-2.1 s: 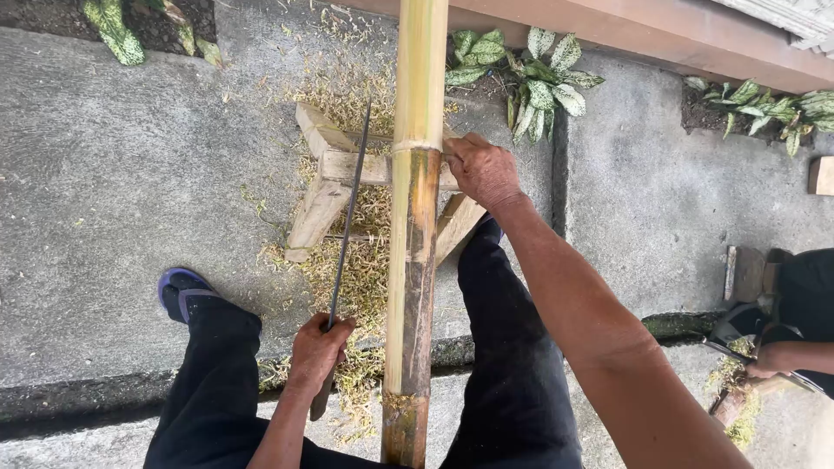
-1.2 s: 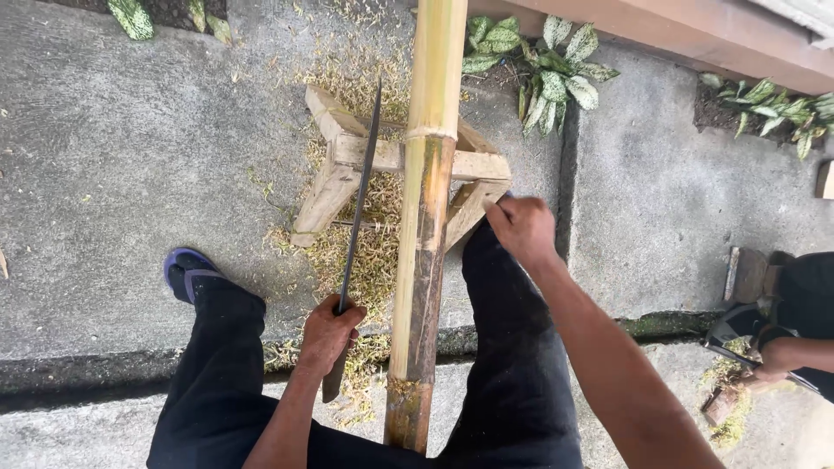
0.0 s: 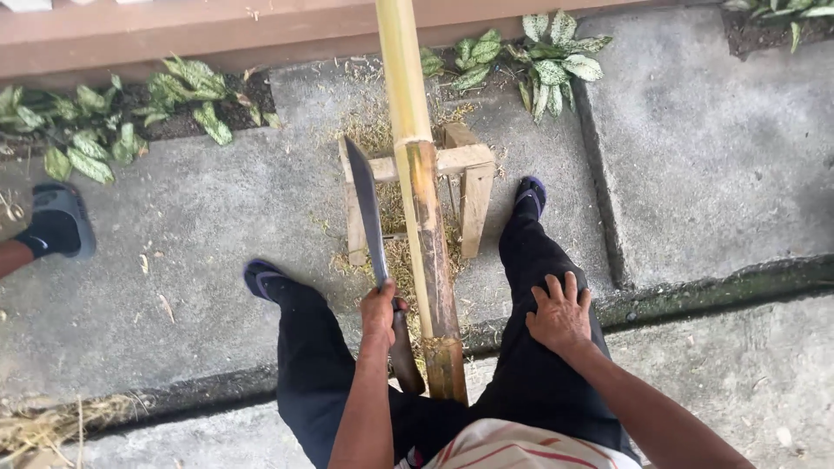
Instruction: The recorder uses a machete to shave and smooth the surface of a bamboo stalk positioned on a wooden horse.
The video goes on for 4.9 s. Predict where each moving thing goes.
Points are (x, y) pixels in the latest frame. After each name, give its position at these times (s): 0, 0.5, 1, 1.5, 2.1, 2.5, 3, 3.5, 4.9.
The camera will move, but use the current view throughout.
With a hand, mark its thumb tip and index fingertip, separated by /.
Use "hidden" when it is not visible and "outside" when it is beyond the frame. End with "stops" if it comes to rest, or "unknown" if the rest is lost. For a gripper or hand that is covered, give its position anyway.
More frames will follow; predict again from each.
machete with wooden handle: (379, 261) (381, 200) (370, 170) (363, 170) (365, 168) (367, 187) (377, 275) (386, 349) (360, 166)
left hand: (391, 279)/(397, 288) (373, 206)/(360, 235) (363, 172)/(348, 186) (360, 170)/(339, 183) (365, 172)/(338, 186) (368, 191)/(341, 201) (379, 281)/(351, 295) (394, 354)/(366, 357) (361, 170)/(333, 180)
right hand: (529, 316)/(536, 286) (450, 152)/(443, 109) (446, 154)/(462, 132) (444, 166)/(462, 145) (442, 165)/(464, 141) (443, 180)/(468, 156) (448, 264)/(475, 242) (469, 341)/(494, 322) (430, 157)/(458, 130)

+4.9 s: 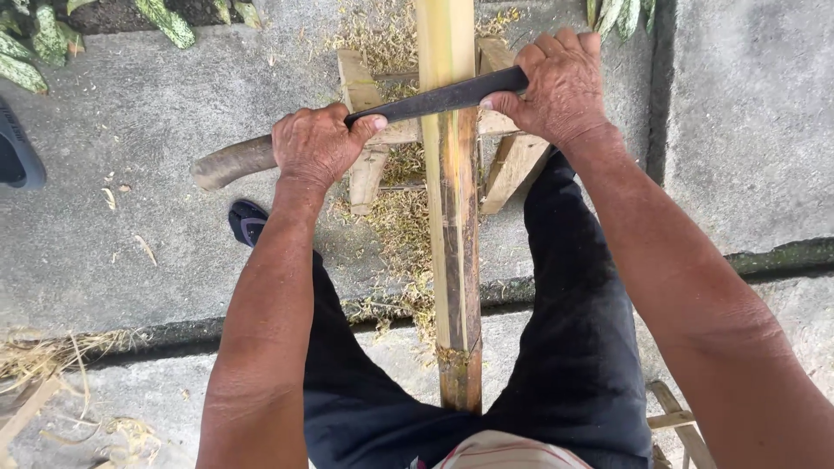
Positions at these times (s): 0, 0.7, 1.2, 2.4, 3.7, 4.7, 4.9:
machete with wooden handle: (384, 113) (392, 160) (396, 284) (389, 207) (388, 256) (404, 347) (397, 309)
left hand: (387, 122)/(346, 128) (395, 171)/(360, 183) (400, 294)/(365, 294) (393, 215)/(350, 234) (391, 262)/(353, 274) (414, 354)/(376, 358) (400, 313)/(366, 315)
right hand: (485, 108)/(531, 68) (485, 150)/(528, 126) (486, 286)/(519, 259) (485, 201)/(518, 180) (485, 246)/(512, 223) (496, 342)/(522, 317) (488, 306)/(516, 283)

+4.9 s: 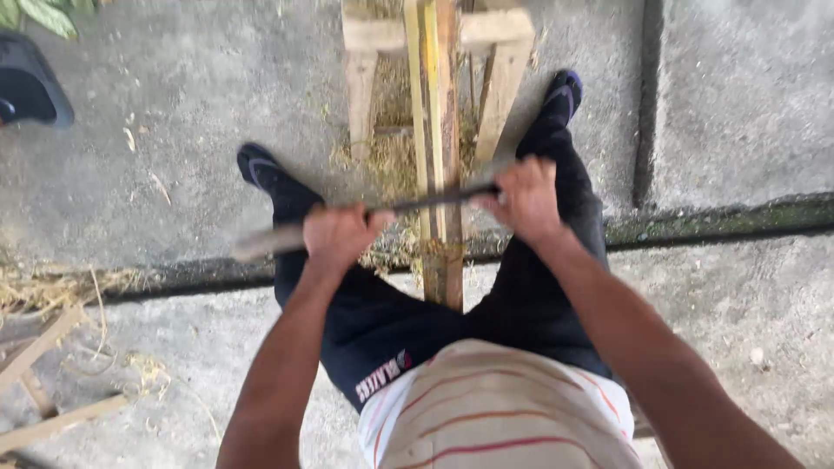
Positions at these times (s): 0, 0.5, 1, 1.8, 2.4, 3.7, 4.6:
machete with wooden handle: (388, 210) (385, 190) (385, 224) (382, 178) (384, 223) (384, 17) (392, 222)
left hand: (391, 213)/(361, 222) (387, 193)/(354, 197) (386, 228)/(355, 233) (381, 188)/(351, 199) (389, 231)/(358, 229) (386, 25)/(357, 43) (395, 224)/(369, 234)
right hand: (472, 205)/(499, 185) (472, 186)/(498, 163) (468, 222)/(492, 199) (461, 173)/(490, 147) (474, 234)/(496, 211) (478, 10)/outside (471, 213)/(499, 194)

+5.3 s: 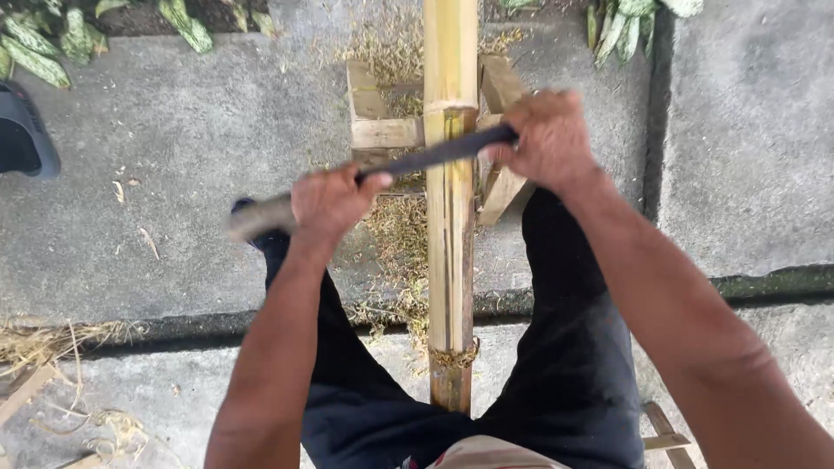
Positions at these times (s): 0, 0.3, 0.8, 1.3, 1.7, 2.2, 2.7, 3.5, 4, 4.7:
machete with wooden handle: (394, 167) (388, 122) (387, 245) (389, 208) (390, 186) (377, 138) (387, 203) (385, 178) (380, 283) (391, 299)
left hand: (388, 180)/(361, 180) (394, 131)/(355, 140) (390, 253)/(352, 264) (390, 219)/(354, 228) (386, 198)/(348, 214) (378, 153)/(336, 174) (386, 212)/(347, 229) (378, 186)/(341, 208) (386, 290)/(348, 297) (392, 313)/(358, 314)
right hand: (479, 159)/(514, 140) (489, 124)/(525, 96) (477, 245)/(509, 226) (477, 207)/(507, 183) (475, 182)/(506, 160) (472, 130)/(501, 118) (479, 204)/(510, 181) (471, 163)/(497, 138) (467, 283)/(497, 257) (478, 302)/(504, 276)

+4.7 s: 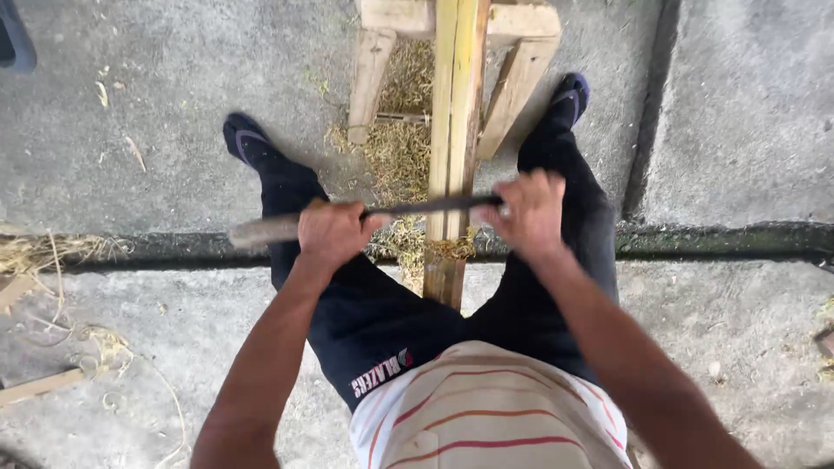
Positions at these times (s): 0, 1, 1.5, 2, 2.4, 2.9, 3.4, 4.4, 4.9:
machete with wooden handle: (387, 211) (381, 210) (377, 155) (380, 19) (386, 26) (380, 168) (389, 218) (380, 187) (382, 78)
left hand: (387, 225)/(353, 229) (388, 218)/(354, 220) (376, 168)/(346, 180) (384, 28)/(353, 36) (385, 36)/(354, 50) (384, 173)/(348, 181) (395, 225)/(363, 232) (383, 199)/(348, 209) (385, 88)/(348, 104)
right hand: (472, 214)/(499, 191) (468, 215)/(494, 193) (460, 151)/(488, 120) (491, 9)/outside (489, 18)/outside (462, 165)/(490, 139) (477, 215)/(505, 200) (464, 190)/(505, 180) (474, 69)/(523, 52)

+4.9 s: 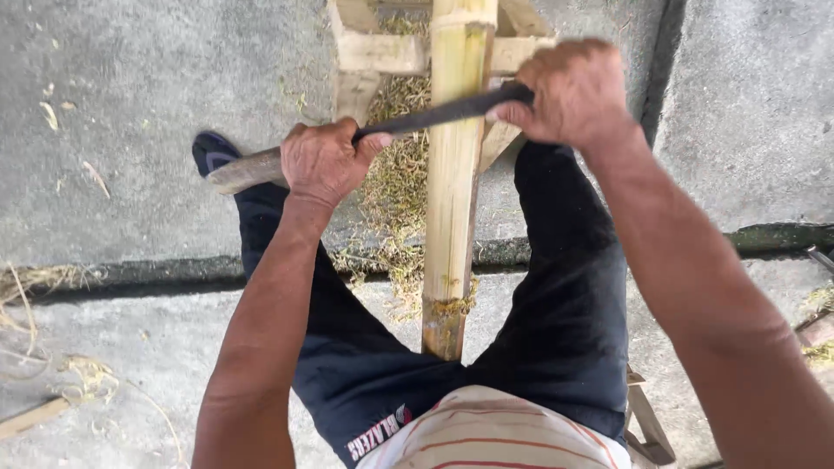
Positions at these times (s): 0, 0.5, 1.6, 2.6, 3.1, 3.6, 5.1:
machete with wooden handle: (388, 128) (379, 173) (381, 205) (368, 293) (371, 264) (380, 257) (365, 265)
left hand: (393, 140)/(349, 153) (386, 182)/(346, 194) (381, 215)/(342, 222) (371, 294)/(334, 300) (379, 270)/(342, 279) (384, 265)/(347, 265) (366, 271)/(332, 272)
right hand: (493, 119)/(547, 100) (479, 168)/(531, 160) (467, 209)/(510, 194) (452, 295)/(488, 282) (467, 252)/(498, 234) (469, 271)/(503, 262) (455, 262)/(479, 245)

